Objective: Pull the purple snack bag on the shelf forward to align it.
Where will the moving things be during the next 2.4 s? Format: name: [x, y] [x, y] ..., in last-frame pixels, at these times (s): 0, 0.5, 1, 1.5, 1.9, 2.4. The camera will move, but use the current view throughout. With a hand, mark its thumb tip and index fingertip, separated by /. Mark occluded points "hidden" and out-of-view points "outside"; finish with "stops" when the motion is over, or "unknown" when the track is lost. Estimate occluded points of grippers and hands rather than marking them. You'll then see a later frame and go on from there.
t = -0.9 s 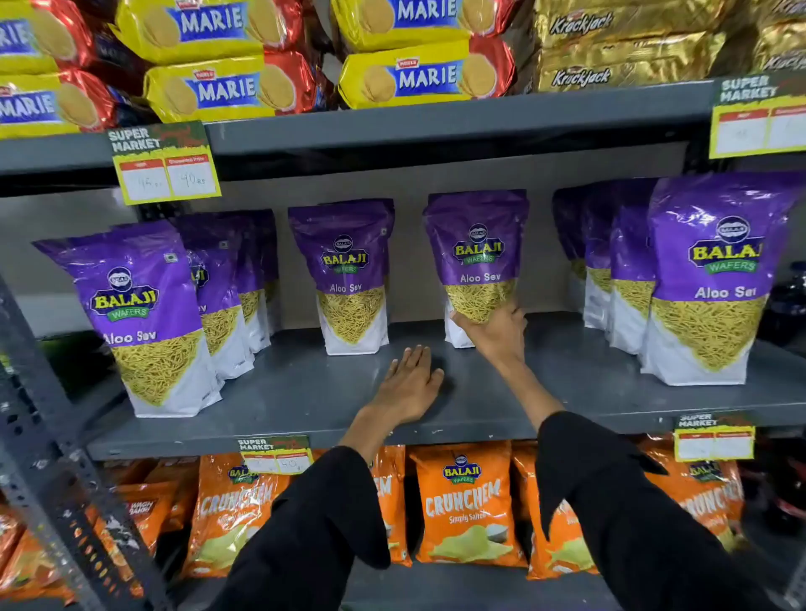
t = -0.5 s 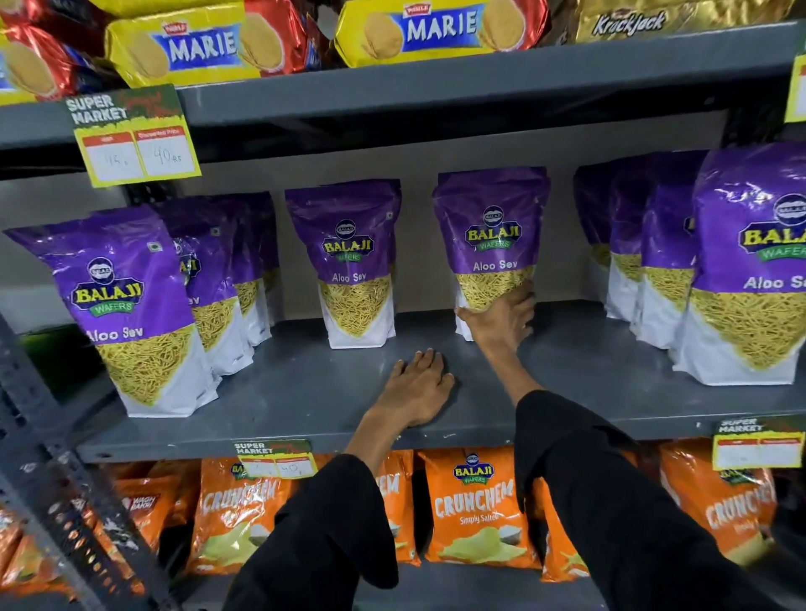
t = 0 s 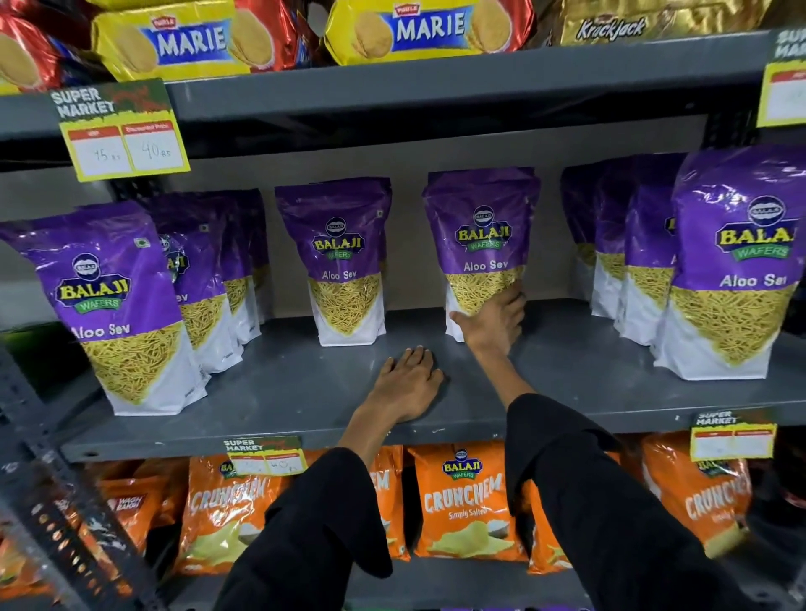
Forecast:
purple Balaji Aloo Sev bag: [484, 256] [494, 267] [509, 278] stops
right hand: [448, 317]/[523, 288] [455, 339]/[540, 306] [467, 359]/[558, 326] stops

